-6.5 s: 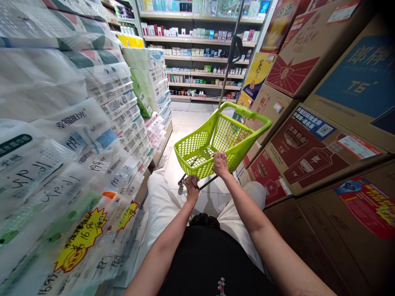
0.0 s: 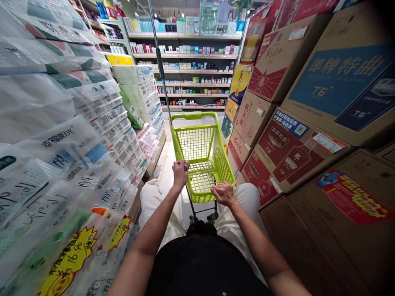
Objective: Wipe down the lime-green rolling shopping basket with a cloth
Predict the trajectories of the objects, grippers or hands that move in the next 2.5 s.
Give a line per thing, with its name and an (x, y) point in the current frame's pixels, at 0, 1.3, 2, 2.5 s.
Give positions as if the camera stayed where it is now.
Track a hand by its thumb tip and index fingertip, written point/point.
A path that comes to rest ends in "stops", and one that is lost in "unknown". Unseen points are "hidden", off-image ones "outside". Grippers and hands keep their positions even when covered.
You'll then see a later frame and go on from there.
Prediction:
lime-green rolling shopping basket: (201, 160) (202, 159) (195, 158) (193, 159)
brownish-pink wiping cloth: (184, 165) (184, 155) (177, 160) (174, 166)
left hand: (186, 168)/(188, 165) (185, 162)/(187, 155) (181, 160)/(179, 158) (177, 164)/(175, 165)

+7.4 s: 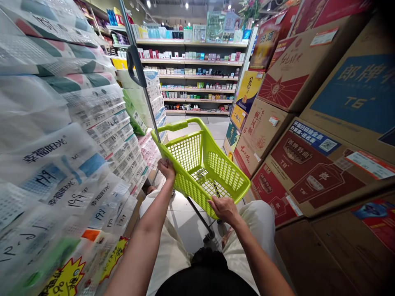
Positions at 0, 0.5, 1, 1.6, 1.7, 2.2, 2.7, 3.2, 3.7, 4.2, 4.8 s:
lime-green rolling shopping basket: (201, 169) (201, 169) (201, 169) (204, 170) (202, 168) (204, 169) (206, 169) (205, 168) (209, 167) stops
brownish-pink wiping cloth: (165, 164) (163, 168) (162, 172) (186, 166) (179, 157) (164, 166) (177, 171) (188, 177) (201, 181) (211, 189) (212, 178)
right hand: (210, 201)/(213, 204) (217, 189)/(220, 193) (212, 190)/(217, 189) (215, 191)/(218, 190) (215, 191)/(218, 190) (216, 191)/(219, 189) (216, 192)/(220, 191) (219, 191)/(221, 191) (241, 189)/(234, 194) (234, 188)/(225, 191) (237, 190)/(227, 194)

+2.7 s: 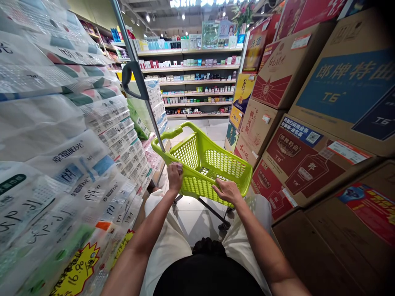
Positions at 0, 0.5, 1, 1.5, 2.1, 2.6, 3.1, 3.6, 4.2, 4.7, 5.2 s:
brownish-pink wiping cloth: (177, 169) (187, 173) (199, 177) (208, 184) (209, 173) (190, 161) (192, 163) (186, 160) (225, 186) (201, 167) (171, 155)
left hand: (176, 171)/(178, 166) (186, 174)/(187, 171) (201, 181)/(201, 175) (211, 187)/(211, 182) (205, 175)/(209, 168) (196, 172)/(202, 166) (185, 163)/(192, 160) (191, 168)/(196, 162) (219, 187)/(226, 181) (203, 173)/(209, 166) (177, 160)/(175, 156)
right hand: (213, 186)/(217, 186) (215, 185)/(218, 186) (236, 183)/(231, 188) (229, 182)/(222, 186) (232, 184)/(224, 188) (222, 181)/(220, 184) (223, 179)/(221, 183) (225, 180)/(221, 183) (253, 181)/(238, 178) (249, 182)/(236, 181) (230, 173)/(220, 173)

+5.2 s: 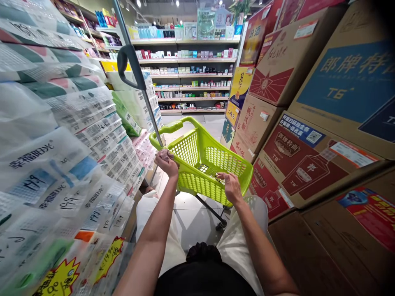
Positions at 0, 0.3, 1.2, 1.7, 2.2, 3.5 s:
lime-green rolling shopping basket: (201, 164) (201, 163) (211, 163) (213, 165) (213, 167) (207, 172)
brownish-pink wiping cloth: (164, 155) (176, 168) (177, 164) (188, 183) (187, 192) (187, 188)
left hand: (170, 160)/(167, 156) (176, 167)/(175, 166) (179, 167)/(178, 161) (190, 184)/(191, 179) (190, 188)/(188, 186) (189, 194)/(188, 188)
right hand: (227, 175)/(216, 175) (207, 177)/(207, 176) (203, 164)/(204, 169) (206, 169)/(206, 173) (206, 170)/(206, 174) (201, 179)/(201, 182)

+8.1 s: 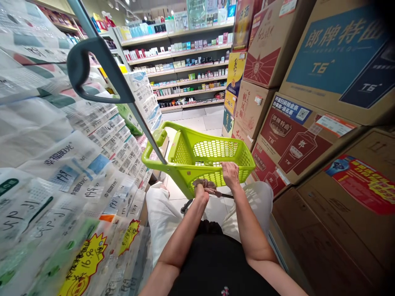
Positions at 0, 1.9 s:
brownish-pink wiping cloth: (205, 186) (174, 175)
left hand: (205, 180)/(202, 179) (181, 177)/(175, 176)
right hand: (224, 164)/(219, 164) (215, 156)/(211, 161)

